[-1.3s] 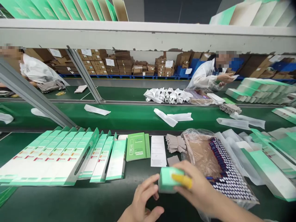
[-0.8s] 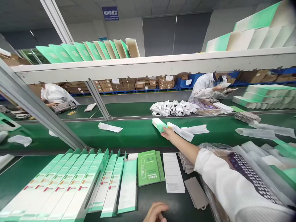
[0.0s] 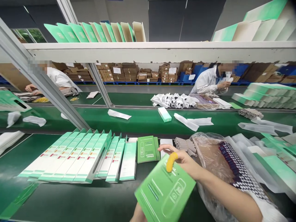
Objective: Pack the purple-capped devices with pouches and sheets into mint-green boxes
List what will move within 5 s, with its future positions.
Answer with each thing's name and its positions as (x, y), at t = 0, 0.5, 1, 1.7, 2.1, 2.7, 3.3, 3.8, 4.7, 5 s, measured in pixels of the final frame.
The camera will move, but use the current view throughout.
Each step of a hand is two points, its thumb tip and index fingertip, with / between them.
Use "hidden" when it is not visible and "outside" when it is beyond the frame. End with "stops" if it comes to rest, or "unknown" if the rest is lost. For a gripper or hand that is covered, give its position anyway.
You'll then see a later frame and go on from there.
green booklet: (165, 191) (161, 206) (157, 190) (178, 196) (164, 185) (171, 178) (170, 174) (169, 163) (194, 194) (197, 209)
white instruction sheet: (166, 146) (168, 154) (169, 187) (178, 196) (166, 186) (172, 178) (168, 180) (166, 158) (191, 192) (193, 207)
grey fabric pouch: (186, 165) (186, 165) (186, 165) (186, 165) (186, 170) (188, 184) (170, 168) (167, 163) (190, 196) (193, 209)
device in white sleeve: (119, 115) (119, 115) (119, 115) (119, 115) (119, 115) (119, 115) (119, 115) (150, 112) (196, 160) (204, 177)
left hand: (155, 183)/(163, 195) (151, 191)/(172, 193) (159, 176)/(176, 178) (176, 183)/(191, 191) (163, 179)/(162, 173) (172, 174)/(172, 167) (171, 162)/(168, 150) (164, 163)/(159, 156) (183, 201)/(195, 192) (185, 209)/(193, 205)
right hand: (166, 166)/(166, 172) (171, 168)/(168, 164) (177, 213)/(176, 211) (179, 176)/(173, 168) (188, 168)/(182, 160) (188, 178)/(183, 172) (173, 160)/(168, 157) (143, 114)/(144, 111) (180, 145)/(181, 144) (186, 164)/(182, 151)

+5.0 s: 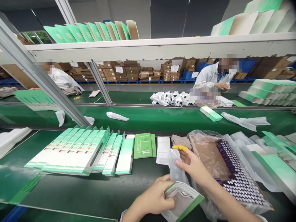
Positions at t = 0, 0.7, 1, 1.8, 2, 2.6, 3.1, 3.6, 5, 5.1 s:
green booklet: (186, 204) (173, 182) (173, 183) (174, 165) (171, 166) (168, 172) (184, 157) (186, 152) hidden hidden
white instruction sheet: (179, 200) (174, 196) (173, 195) hidden hidden (155, 194) (170, 175) hidden hidden hidden
device in white sleeve: (177, 168) (173, 182) (171, 183) (174, 161) (169, 159) (164, 177) (183, 161) (189, 152) (173, 160) (174, 164)
mint-green box: (125, 155) (125, 155) (125, 155) (125, 155) (125, 155) (125, 155) (144, 167) (158, 183) (169, 173) (170, 176)
left hand: (173, 202)/(181, 199) (163, 168)/(169, 166) (162, 164)/(168, 166) (171, 186)/(172, 166) (168, 187)/(164, 166) (104, 154)/(95, 142) (128, 182)/(135, 164) (148, 193)/(155, 179) (177, 183)/(172, 164) (178, 185)/(173, 166)
right hand: (176, 160)/(174, 147) (173, 166)/(172, 155) (173, 170)/(172, 158) (172, 163)/(176, 156) (170, 163)/(174, 153) (171, 162)/(174, 153) (189, 147)/(188, 141) (189, 145)/(192, 137) (176, 179)/(169, 168) (199, 167)/(191, 160)

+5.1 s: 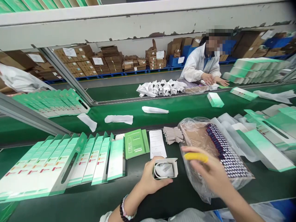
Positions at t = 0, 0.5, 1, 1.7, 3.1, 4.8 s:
mint-green box: (165, 170) (166, 170) (164, 172) (161, 172) (167, 169) (182, 99)
purple batteries: (205, 159) (199, 148) (165, 170) hidden hidden hidden
left hand: (173, 181)/(166, 162) (175, 181)/(167, 162) (177, 179)/(171, 162) (172, 177)/(167, 161) (170, 180)/(169, 179) (152, 176)/(158, 176)
right hand: (191, 159)/(183, 154) (199, 150)/(196, 150) (175, 179)/(168, 179) (172, 183)/(161, 180) (176, 174)/(168, 165) (185, 94)/(187, 92)

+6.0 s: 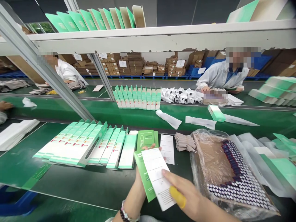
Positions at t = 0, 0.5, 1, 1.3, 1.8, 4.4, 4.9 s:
green booklet: (146, 175) (157, 163) (165, 169) (156, 171) (157, 172) hidden hidden
white instruction sheet: (159, 178) (167, 166) (167, 172) (158, 176) (154, 174) hidden hidden
left hand: (146, 149)/(156, 151) (157, 152)/(173, 155) (165, 169)/(175, 165) (155, 174)/(156, 164) (160, 174)/(151, 150) unknown
right hand: (173, 188)/(166, 171) (174, 184)/(165, 178) (173, 191)/(164, 188) (183, 159)/(180, 143) (186, 154)/(180, 141) (238, 139)/(234, 125) outside/(238, 5)

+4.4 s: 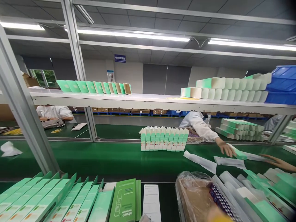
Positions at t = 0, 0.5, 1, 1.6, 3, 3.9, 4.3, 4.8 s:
bundle of grey pouches: hidden hidden outside outside (173, 200) stops
right hand: (204, 185)/(198, 170) (182, 89)/(180, 91) (165, 206)/(154, 188) outside/(163, 216) (179, 207)/(174, 204) outside outside outside

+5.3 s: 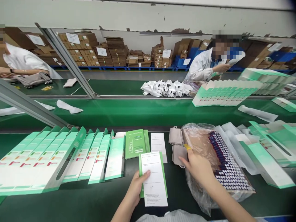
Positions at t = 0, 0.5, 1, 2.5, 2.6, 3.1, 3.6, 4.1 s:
green booklet: (153, 175) (157, 167) (168, 164) (174, 174) (174, 175) (193, 192) outside (172, 219)
white instruction sheet: (154, 179) (158, 171) (169, 174) (171, 180) (172, 180) (187, 192) (200, 220) (176, 210)
grey fabric pouch: (179, 155) (179, 156) (169, 163) (167, 163) (167, 163) (176, 176) hidden hidden
device in white sleeve: hidden hidden hidden (230, 129) (227, 130) (238, 144) (182, 171) (173, 165)
left hand: (152, 170)/(152, 170) (157, 164)/(157, 164) (162, 156)/(169, 161) (169, 166)/(166, 159) (169, 166)/(166, 160) (178, 180)/(177, 169) (190, 213)/(197, 200) (176, 209)/(181, 194)
right hand: (183, 155)/(187, 149) (181, 156)/(180, 147) (167, 162)/(167, 149) (218, 130)/(219, 126) (218, 129)/(220, 126) (227, 131)/(235, 136) (178, 148)/(174, 146) (173, 167)/(169, 152)

